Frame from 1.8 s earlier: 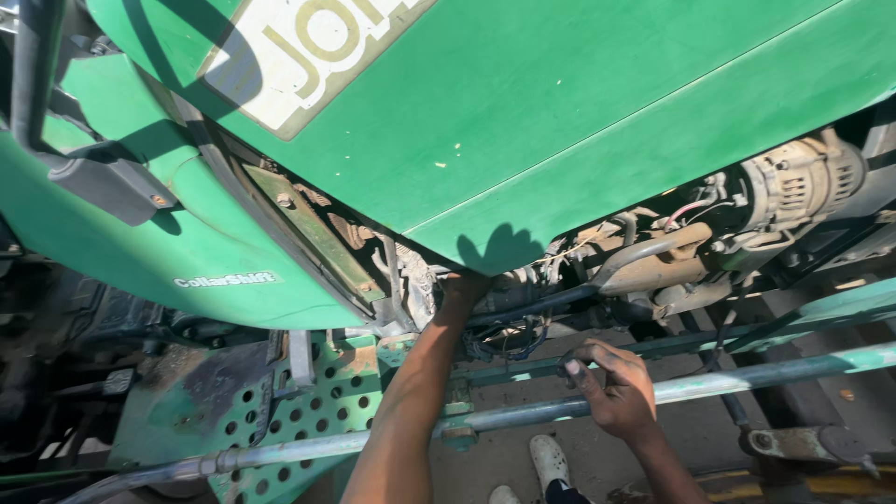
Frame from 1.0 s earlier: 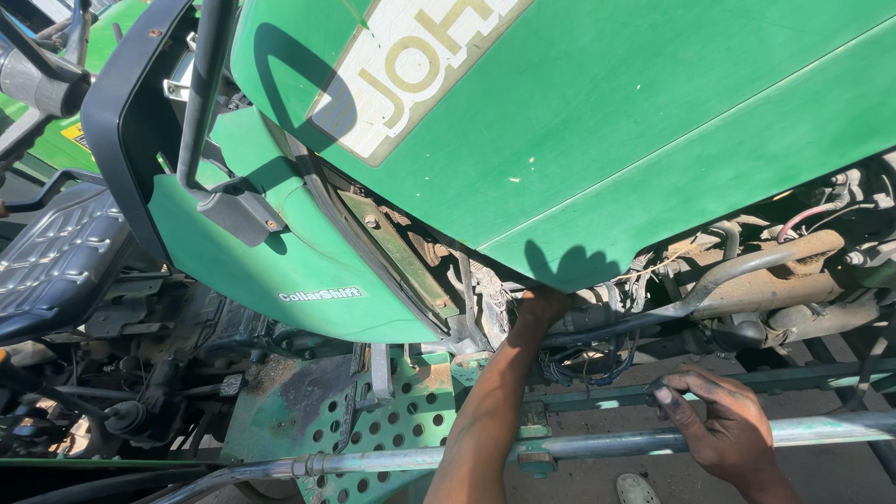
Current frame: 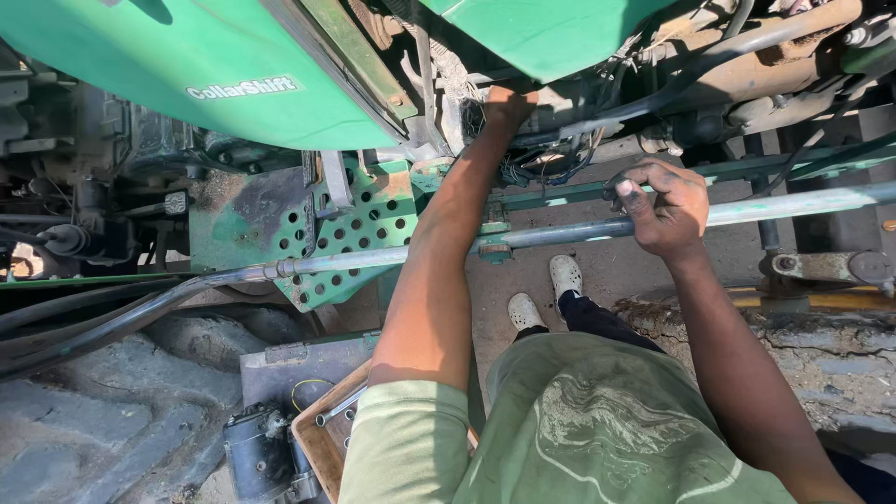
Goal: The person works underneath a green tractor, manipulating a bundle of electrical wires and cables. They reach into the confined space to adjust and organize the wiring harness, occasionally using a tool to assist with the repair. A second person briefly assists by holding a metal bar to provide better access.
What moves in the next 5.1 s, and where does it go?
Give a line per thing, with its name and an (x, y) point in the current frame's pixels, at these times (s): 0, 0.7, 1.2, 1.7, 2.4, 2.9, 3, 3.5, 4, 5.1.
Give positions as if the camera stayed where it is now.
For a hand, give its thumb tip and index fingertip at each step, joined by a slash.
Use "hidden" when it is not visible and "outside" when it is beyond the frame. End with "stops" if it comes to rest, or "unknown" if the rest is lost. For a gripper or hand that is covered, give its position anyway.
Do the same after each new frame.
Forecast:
left hand: (535, 76)/(531, 77) (535, 87)/(528, 89) (530, 87)/(528, 82) (542, 89)/(534, 62) (539, 97)/(540, 73) (543, 92)/(540, 65) (539, 86)/(540, 60) (546, 94)/(531, 79) (541, 83)/(533, 83) (528, 97)/(527, 97)
right hand: (618, 179)/(621, 184) (620, 176)/(626, 180) (626, 185)/(626, 186) (624, 189)/(626, 186) (622, 184)/(624, 187) (622, 178)/(626, 182) (622, 177)/(627, 180) (622, 189)/(622, 190) (582, 205)/(590, 163) (615, 212)/(612, 184)

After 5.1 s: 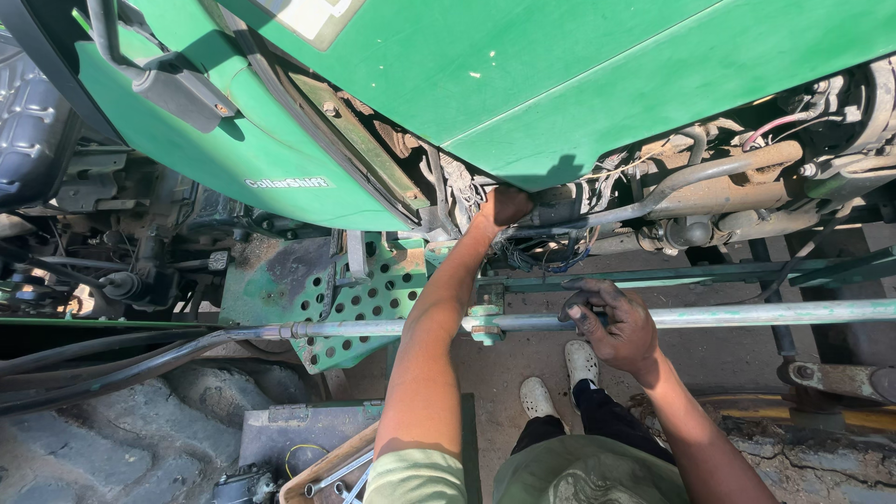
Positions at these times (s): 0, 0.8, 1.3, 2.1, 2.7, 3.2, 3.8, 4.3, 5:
small dark bolt: hidden (527, 230) (345, 476) (395, 462) stops
dusty grey starter motor: (563, 204) (563, 204) (563, 204) (563, 204) (502, 212) (501, 223) (501, 218) (508, 222) (525, 203)
left hand: (520, 201)/(519, 201) (510, 242)/(524, 229) (350, 463)/(340, 461) (511, 381)/(511, 387) (518, 238)/(508, 228) (540, 244)/(531, 244) (528, 235)/(516, 242) (530, 238)/(521, 249) (562, 239)/(538, 223)
right hand: (572, 310)/(572, 286) (583, 302)/(586, 269) (557, 324)/(571, 295) (583, 271)/(580, 253) (507, 199)/(506, 201) (509, 216)/(513, 216) (530, 225)/(529, 218) (537, 226)/(531, 220) (596, 274)/(589, 275)

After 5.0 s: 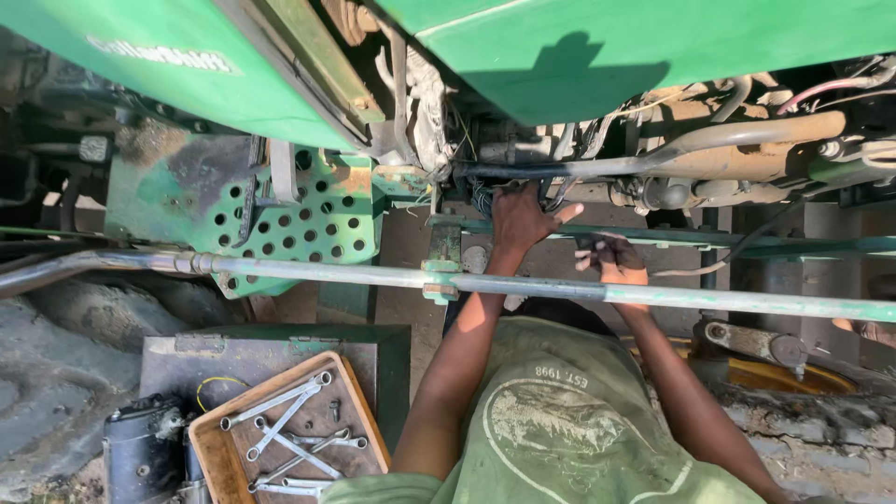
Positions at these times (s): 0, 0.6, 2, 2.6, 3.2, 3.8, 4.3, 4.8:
dusty grey starter motor: (539, 150) (540, 154) (559, 151) (557, 156) (553, 153) (553, 154) (554, 146) (551, 161)
left hand: (578, 204)/(548, 177) (551, 192)/(541, 179) (533, 155)/(535, 121) (538, 154)/(535, 130) (533, 153)/(509, 126) (534, 163)/(526, 146) (529, 170)/(514, 137) (525, 175)/(514, 145)
right hand: (600, 246)/(590, 244) (611, 152)/(599, 144) (628, 150)/(612, 131) (629, 132)/(612, 112) (617, 158)/(598, 143) (630, 162)/(608, 149) (606, 166)/(588, 164) (585, 188)/(594, 179)

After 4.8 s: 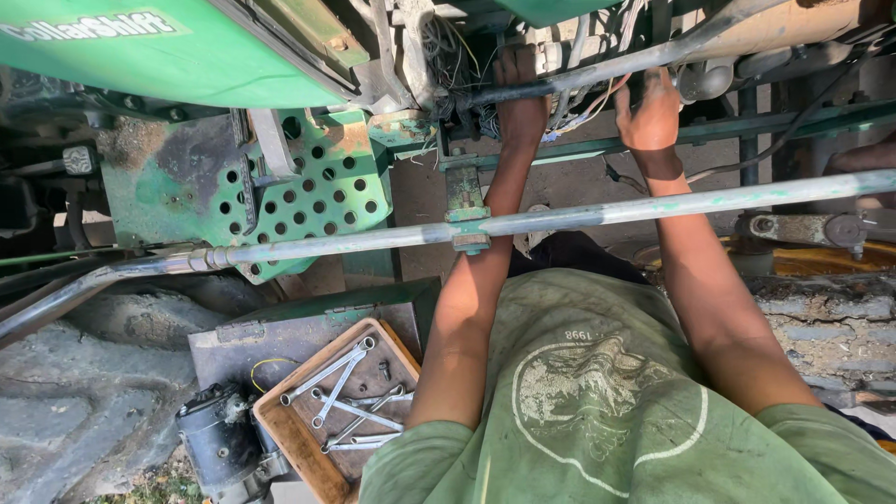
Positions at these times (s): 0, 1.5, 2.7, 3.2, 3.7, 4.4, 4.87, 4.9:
bundle of electrical wires: (574, 118) (578, 105) (577, 94) (568, 121) (575, 117) (570, 104) (586, 102) (588, 102)
left hand: (545, 82)/(528, 48) (585, 123)/(564, 97) (589, 98)/(574, 93) (552, 88)/(536, 87) (563, 64)/(559, 90) (579, 105)/(547, 73) (604, 95)/(542, 48) (603, 93)/(543, 43)
right hand: (623, 86)/(634, 71) (594, 111)/(632, 67) (638, 105)/(646, 79) (644, 74)/(647, 68) (642, 57)/(641, 62) (645, 82)/(650, 71) (640, 58)/(634, 49) (632, 61)/(635, 52)

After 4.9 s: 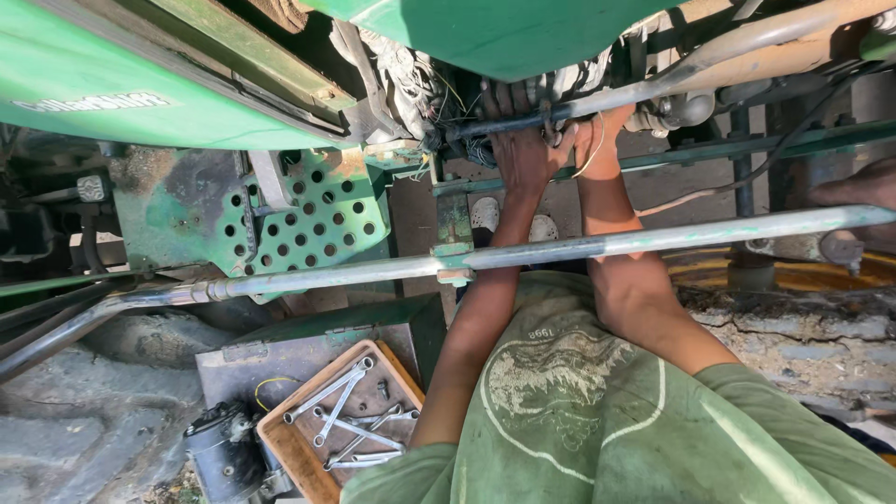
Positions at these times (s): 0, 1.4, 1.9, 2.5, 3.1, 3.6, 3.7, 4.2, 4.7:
bundle of electrical wires: (559, 143) (538, 149) (538, 149) (538, 149) (538, 149) (538, 149) (538, 149) (538, 157) (526, 149)
dusty grey starter motor: (560, 88) (560, 101) (554, 96) (550, 88) (550, 93) (556, 100) (555, 81) (535, 77) (535, 77)
left hand: (576, 132)/(517, 89) (530, 96)/(502, 69) (521, 114)/(508, 98) (517, 120)/(502, 99) (497, 128)/(496, 103) (506, 110)/(492, 78) (501, 122)/(491, 88) (518, 145)/(499, 127) (500, 242)/(499, 235)
right hand: (606, 99)/(612, 89) (625, 87)/(607, 92) (576, 114)/(607, 76) (566, 112)/(606, 72) (608, 93)/(597, 78) (610, 90)/(597, 82) (593, 102)/(586, 89) (589, 149)/(590, 153) (575, 165)/(580, 150)

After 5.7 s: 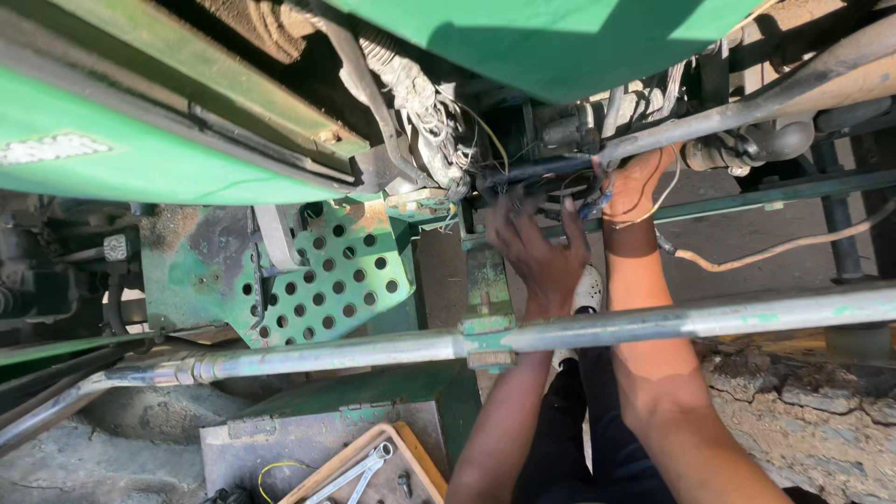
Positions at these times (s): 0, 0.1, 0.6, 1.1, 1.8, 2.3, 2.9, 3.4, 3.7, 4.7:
dusty grey starter motor: (595, 120) (595, 126) (602, 124) (603, 128) (604, 109) (599, 113) (580, 119) (582, 110) (572, 126) (574, 136)
left hand: (567, 205)/(539, 198) (587, 219)/(565, 210) (579, 155)/(568, 141) (561, 110)/(551, 104) (571, 75)/(567, 83) (561, 102)/(561, 115) (546, 112)/(545, 107) (542, 95)/(544, 92) (541, 97)/(543, 96) (521, 101)/(535, 96)
right hand: (676, 132)/(648, 117) (682, 122)/(653, 104) (715, 102)/(689, 85) (698, 99)/(677, 91) (717, 103)/(691, 95) (721, 92)/(696, 94) (719, 103)/(684, 109) (713, 100)/(694, 86) (710, 129)/(693, 117) (701, 141)/(683, 151)

